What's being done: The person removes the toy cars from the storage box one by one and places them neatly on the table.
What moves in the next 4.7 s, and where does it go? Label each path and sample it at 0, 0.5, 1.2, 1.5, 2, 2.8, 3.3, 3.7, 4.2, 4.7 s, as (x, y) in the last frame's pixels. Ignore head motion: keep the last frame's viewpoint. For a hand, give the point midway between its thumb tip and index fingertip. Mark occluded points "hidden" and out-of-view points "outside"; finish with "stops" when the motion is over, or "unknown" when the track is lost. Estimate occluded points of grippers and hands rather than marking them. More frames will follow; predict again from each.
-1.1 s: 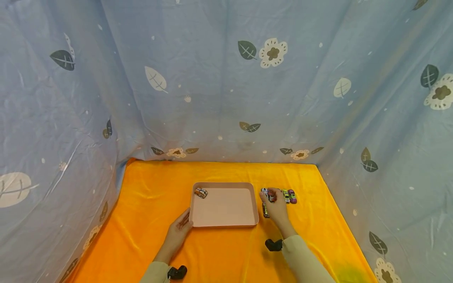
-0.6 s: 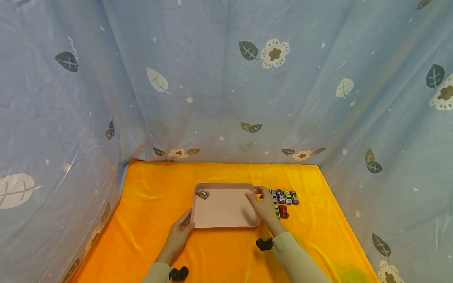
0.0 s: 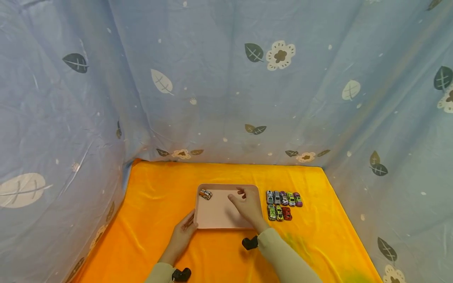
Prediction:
orange and white toy car: (205, 194) (205, 194) (205, 194) (205, 193) (206, 197) (211, 195) (224, 192) (236, 193) (257, 198) (277, 204)
right hand: (234, 193) (218, 195) (206, 194) (205, 194) (205, 200) (209, 198) (222, 194) (233, 195) (255, 200) (277, 205)

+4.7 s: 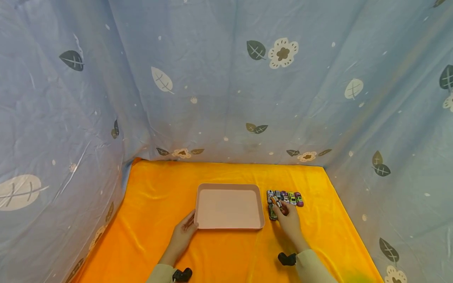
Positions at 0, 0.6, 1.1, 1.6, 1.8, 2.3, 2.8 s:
orange and white toy car: (278, 204) (299, 209) (299, 212) stops
right hand: (278, 205) (300, 210) stops

